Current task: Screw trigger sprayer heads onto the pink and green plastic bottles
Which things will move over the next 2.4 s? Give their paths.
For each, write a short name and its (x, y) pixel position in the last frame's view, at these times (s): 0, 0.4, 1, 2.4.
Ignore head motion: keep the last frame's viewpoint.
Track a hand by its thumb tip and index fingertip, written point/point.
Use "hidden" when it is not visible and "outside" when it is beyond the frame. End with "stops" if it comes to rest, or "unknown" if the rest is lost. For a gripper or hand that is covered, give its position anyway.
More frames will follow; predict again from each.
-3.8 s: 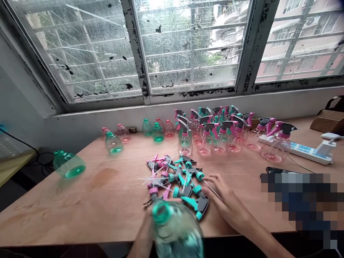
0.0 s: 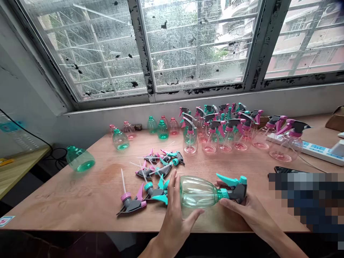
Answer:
teal and grey trigger sprayer head: (238, 190) (235, 188) (245, 192) (242, 193)
left hand: (199, 206)/(182, 176) (195, 200)/(180, 174) (197, 207)/(186, 173) (193, 222)/(177, 176)
right hand: (221, 198)/(216, 185) (220, 196)/(217, 194) (223, 196)/(224, 194) (223, 200)/(222, 196)

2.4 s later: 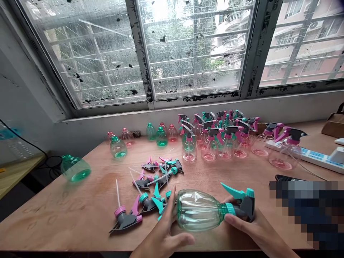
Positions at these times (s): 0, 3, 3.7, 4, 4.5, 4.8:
left hand: (193, 240)/(176, 187) (174, 207)/(178, 186) (182, 218)/(178, 186) (188, 246)/(177, 188) (191, 244)/(175, 189) (193, 242)/(178, 188)

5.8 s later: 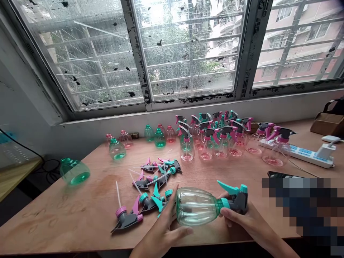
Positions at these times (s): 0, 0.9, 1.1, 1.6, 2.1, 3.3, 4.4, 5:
left hand: (191, 232)/(177, 184) (194, 234)/(185, 189) (193, 233)/(178, 185) (191, 235)/(177, 187) (190, 237)/(176, 188) (190, 236)/(179, 191) stops

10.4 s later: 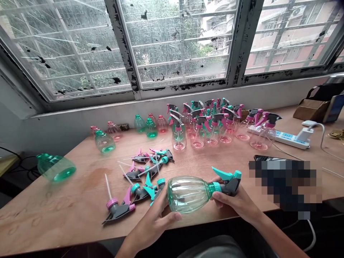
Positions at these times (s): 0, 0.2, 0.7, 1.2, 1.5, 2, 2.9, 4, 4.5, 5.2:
green translucent plastic bottle: (189, 195) (190, 194) (206, 206) (243, 194) (214, 193) (199, 190) (201, 191) stops
teal and grey trigger sprayer head: (231, 184) (230, 183) (253, 201) (299, 187) (264, 192) (240, 181) (244, 186) stops
left hand: (181, 213)/(175, 179) (182, 216)/(168, 176) (200, 234)/(186, 183) (257, 223)/(236, 179) (212, 213)/(194, 171) (197, 209)/(178, 172) (195, 208)/(181, 175) (197, 211)/(180, 172) (198, 214)/(183, 174) (197, 215)/(178, 174)
right hand: (213, 192)/(212, 188) (213, 191)/(213, 188) (232, 207)/(224, 190) (269, 189)/(261, 179) (239, 195)/(238, 187) (221, 188)/(220, 187) (224, 193)/(222, 189) (224, 192)/(222, 187) stops

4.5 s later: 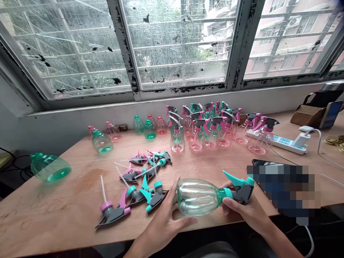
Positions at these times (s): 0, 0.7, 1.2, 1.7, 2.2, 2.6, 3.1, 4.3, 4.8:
left hand: (195, 219)/(181, 177) (194, 220)/(176, 177) (192, 220)/(176, 178) (194, 220)/(176, 177) (192, 220)/(174, 178) (193, 222)/(176, 179) (192, 219)/(177, 180) (188, 219)/(174, 179) (193, 222)/(176, 180)

